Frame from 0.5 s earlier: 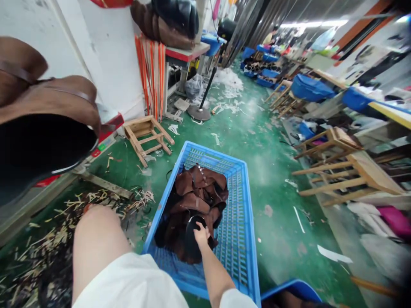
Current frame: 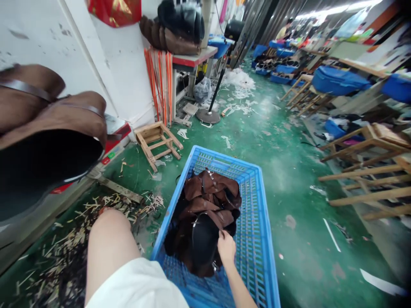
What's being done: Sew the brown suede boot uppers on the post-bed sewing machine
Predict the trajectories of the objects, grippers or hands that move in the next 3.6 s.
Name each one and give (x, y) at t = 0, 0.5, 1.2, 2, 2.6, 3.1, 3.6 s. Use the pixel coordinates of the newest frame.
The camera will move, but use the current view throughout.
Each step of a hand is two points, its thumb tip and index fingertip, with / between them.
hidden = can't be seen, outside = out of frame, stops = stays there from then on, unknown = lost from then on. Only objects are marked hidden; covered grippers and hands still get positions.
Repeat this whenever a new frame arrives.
brown suede boot upper: (204, 242) (78, 282) hidden hidden hidden hidden hidden
right hand: (216, 229)/(216, 230) (117, 279)/(121, 256) unknown

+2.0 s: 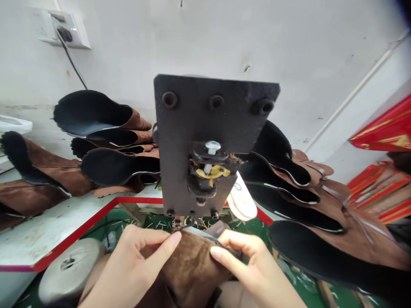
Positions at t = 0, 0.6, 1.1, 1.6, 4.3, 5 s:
brown suede boot upper: (191, 269) (174, 266) (187, 268) (178, 270) (176, 274) (195, 270)
left hand: (182, 234)/(166, 272) (150, 232)/(148, 258) (176, 229)/(170, 237) (154, 235)/(150, 241) (166, 234)/(130, 240) (172, 226)/(146, 249)
right hand: (210, 244)/(223, 264) (182, 232)/(182, 220) (213, 236)/(224, 239) (212, 238)/(213, 238) unknown

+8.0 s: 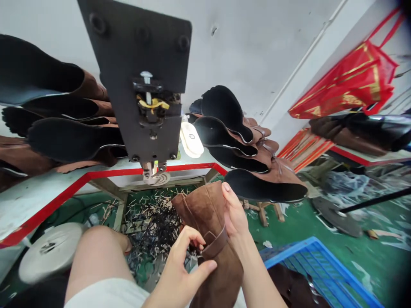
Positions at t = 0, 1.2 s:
brown suede boot upper: (213, 240) (191, 228)
left hand: (211, 260)/(204, 253) (180, 262)/(170, 250)
right hand: (222, 187)/(226, 191) (217, 173)/(227, 178)

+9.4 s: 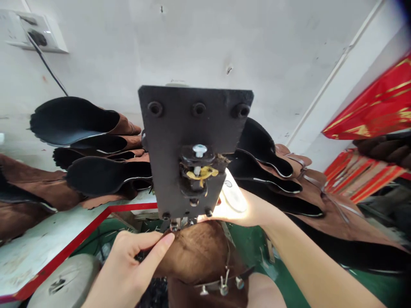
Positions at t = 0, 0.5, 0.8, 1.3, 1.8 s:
brown suede boot upper: (198, 261) (157, 275) (172, 281) (167, 275) outside

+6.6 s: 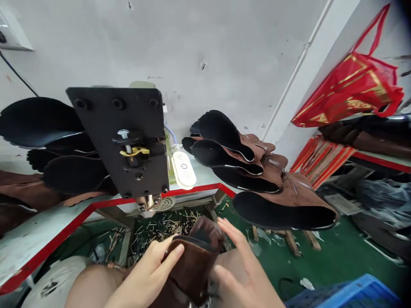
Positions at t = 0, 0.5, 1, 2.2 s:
brown suede boot upper: (191, 264) (156, 245) (153, 239) (138, 238)
left hand: (181, 248)/(186, 244) (158, 215)/(146, 241) (152, 214)/(143, 234) (124, 214)/(119, 236)

